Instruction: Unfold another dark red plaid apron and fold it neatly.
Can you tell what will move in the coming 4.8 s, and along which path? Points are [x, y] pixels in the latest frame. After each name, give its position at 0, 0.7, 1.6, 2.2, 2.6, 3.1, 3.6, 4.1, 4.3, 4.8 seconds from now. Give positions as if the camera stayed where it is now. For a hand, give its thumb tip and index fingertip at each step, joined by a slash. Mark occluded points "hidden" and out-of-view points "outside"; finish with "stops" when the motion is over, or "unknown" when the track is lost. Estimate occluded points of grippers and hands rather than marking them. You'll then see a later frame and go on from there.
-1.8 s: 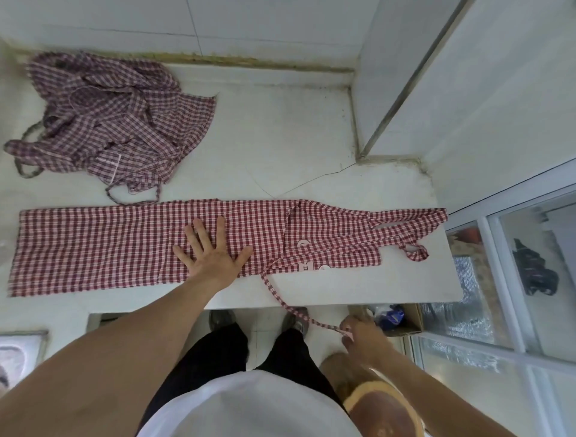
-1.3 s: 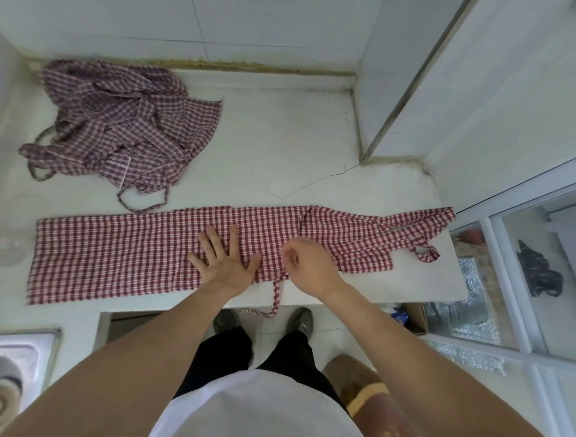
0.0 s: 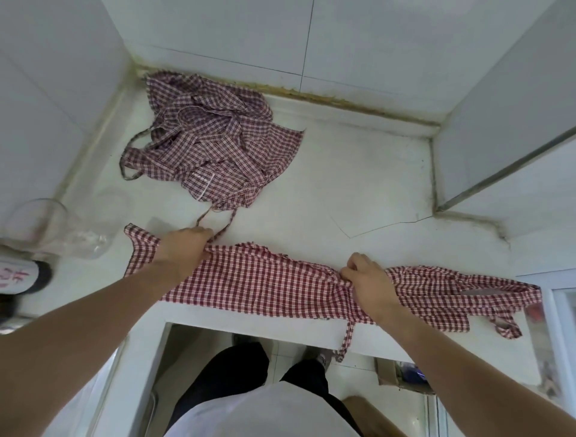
dark red and white plaid apron: [301, 288] [328, 295] [321, 286] [298, 277] [291, 278] [300, 280] [316, 283] [324, 285] [320, 285] [317, 284]
left hand: [207, 252]/[208, 236] [182, 290]/[169, 268] [208, 283]/[152, 274] [348, 282]/[344, 255] [340, 290]/[333, 261] [348, 280]/[328, 257] [357, 282]/[327, 255] stops
right hand: [363, 291]/[346, 279] [383, 290]/[366, 288] [352, 303]/[359, 290] [336, 306]/[336, 289] [421, 306]/[432, 294] [508, 299]/[508, 289] [527, 300]/[529, 291] [551, 340]/[516, 307] [527, 313]/[530, 293] [521, 301]/[523, 290]

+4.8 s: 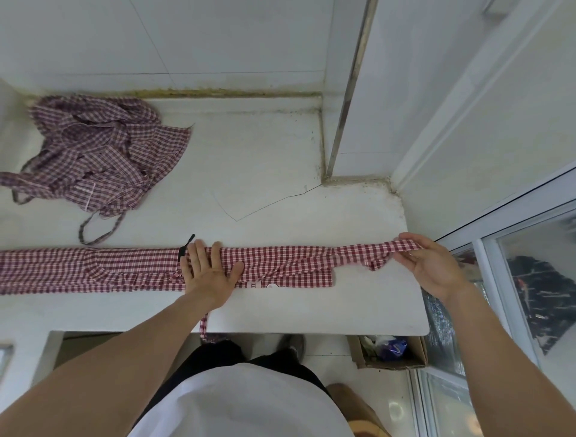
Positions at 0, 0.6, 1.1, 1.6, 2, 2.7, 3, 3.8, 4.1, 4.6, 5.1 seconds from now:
dark red and white plaid apron: [182, 268] [188, 269] [194, 268] [192, 268] [191, 269] [186, 270] stops
left hand: [239, 261]/[215, 241] [317, 295]/[319, 262] [328, 288]/[337, 258] [322, 253]/[318, 255] [323, 257]/[320, 254] [271, 248]/[266, 237] [295, 275]/[293, 279] [295, 263]/[299, 264] [254, 250]/[261, 244] [294, 294]/[285, 292] [294, 277]/[285, 278]
right hand: [402, 252]/[398, 240] [404, 255]/[403, 243] [387, 248]/[382, 233] [364, 233]/[360, 206] [324, 270]/[317, 256] [317, 274]/[318, 256] [316, 276]/[319, 257] [308, 276]/[318, 255] [311, 274]/[318, 256] [323, 273]/[321, 254] [294, 294]/[297, 273]

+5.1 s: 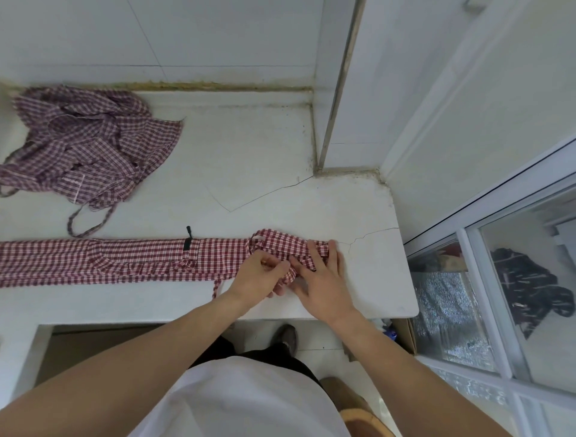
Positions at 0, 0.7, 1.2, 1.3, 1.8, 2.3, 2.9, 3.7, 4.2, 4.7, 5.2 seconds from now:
dark red and white plaid apron: [183, 259] [183, 260] [181, 261] [180, 262] [179, 262] [179, 262] [160, 264] [114, 259] [107, 258] [102, 256] [134, 264]
left hand: [290, 263]/[281, 265] [279, 236]/[271, 243] [282, 244]/[275, 233] [281, 245]/[274, 236] [261, 244]/[257, 254] [259, 262]/[267, 250] [248, 254]/[254, 253] [192, 227]/[202, 248] [171, 262]/[177, 250] [169, 258]/[155, 248] [197, 258]/[190, 252]
right hand: [290, 281]/[292, 262] [299, 278]/[308, 250] [298, 281]/[297, 253] [298, 279]/[297, 253] [309, 261]/[310, 266] [302, 257]/[307, 260] [263, 244]/[256, 247] [200, 250]/[199, 255] [215, 280]/[202, 270] [208, 279]/[219, 278] [224, 253]/[231, 253]

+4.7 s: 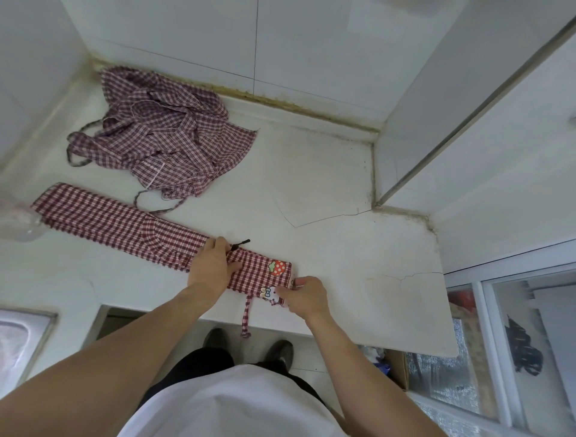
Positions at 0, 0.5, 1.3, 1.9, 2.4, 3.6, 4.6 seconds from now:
dark red and white plaid apron: [180, 248] [214, 262] [284, 271] [293, 274] [289, 267] [308, 244] [301, 280]
left hand: [239, 261]/[226, 249] [267, 267]/[261, 260] [324, 262]/[312, 270] [297, 272]/[315, 256] [312, 235]/[306, 242] [310, 214]/[311, 230] [292, 229]/[305, 262]
right hand: [276, 289]/[284, 289] [305, 269]/[307, 269] [308, 293]/[311, 268] [315, 267]/[318, 273] [303, 270]/[312, 264] [315, 235]/[319, 225] [328, 266]/[325, 253]

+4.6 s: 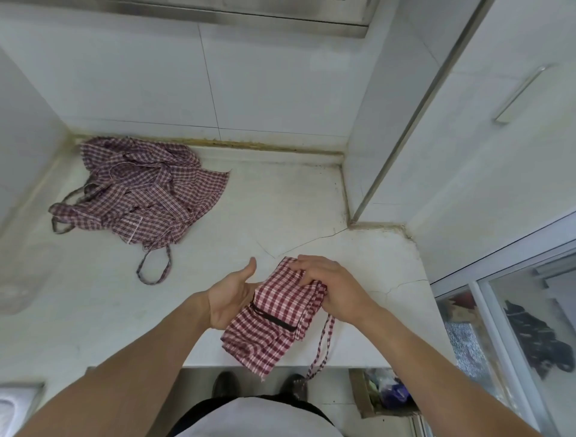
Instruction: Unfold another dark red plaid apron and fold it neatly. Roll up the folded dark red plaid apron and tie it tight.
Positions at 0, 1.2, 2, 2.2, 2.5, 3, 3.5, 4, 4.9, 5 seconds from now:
dark red and white plaid apron: [277, 311] [276, 308] [289, 304] [290, 306] [294, 307] [289, 302] [290, 305] [294, 292] [289, 302] [288, 300]
left hand: [261, 262]/[281, 292] [281, 288]/[286, 291] [249, 322]/[251, 317] [286, 302]/[262, 288] [302, 299]/[277, 302] [298, 304]/[281, 297] [286, 315]/[269, 303] [296, 302]/[292, 279] [282, 279]/[281, 285] [283, 278]/[280, 286]
right hand: [302, 293]/[296, 280] [307, 300]/[286, 280] [319, 288]/[323, 282] [309, 295]/[314, 291] [304, 303]/[334, 269] [309, 292]/[316, 256] [325, 286]/[319, 256] [300, 306]/[298, 280] [286, 284]/[288, 280] [284, 288]/[284, 281]

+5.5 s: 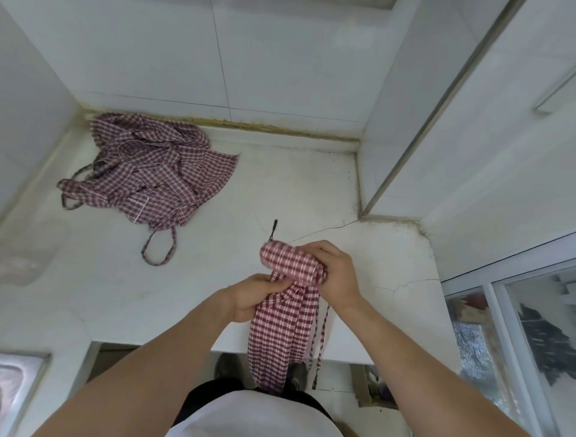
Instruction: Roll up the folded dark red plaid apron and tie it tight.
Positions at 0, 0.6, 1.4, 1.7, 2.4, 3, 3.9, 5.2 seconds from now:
dark red and white plaid apron: [288, 293] [282, 282] [289, 265] [287, 265] [277, 275] [275, 270] [253, 252] [254, 234]
left hand: [295, 282]/[299, 290] [281, 267]/[286, 257] [285, 272]/[292, 277] [257, 251]/[285, 270] [278, 256]/[288, 259] [270, 241]/[279, 249] [245, 234]/[266, 242] [244, 207]/[268, 219]
right hand: [297, 265]/[298, 248] [331, 274]/[313, 237] [314, 255]/[308, 234] [330, 261]/[304, 244] [281, 264]/[288, 246] [277, 259]/[280, 256] [290, 250]/[292, 245] [288, 216]/[290, 246]

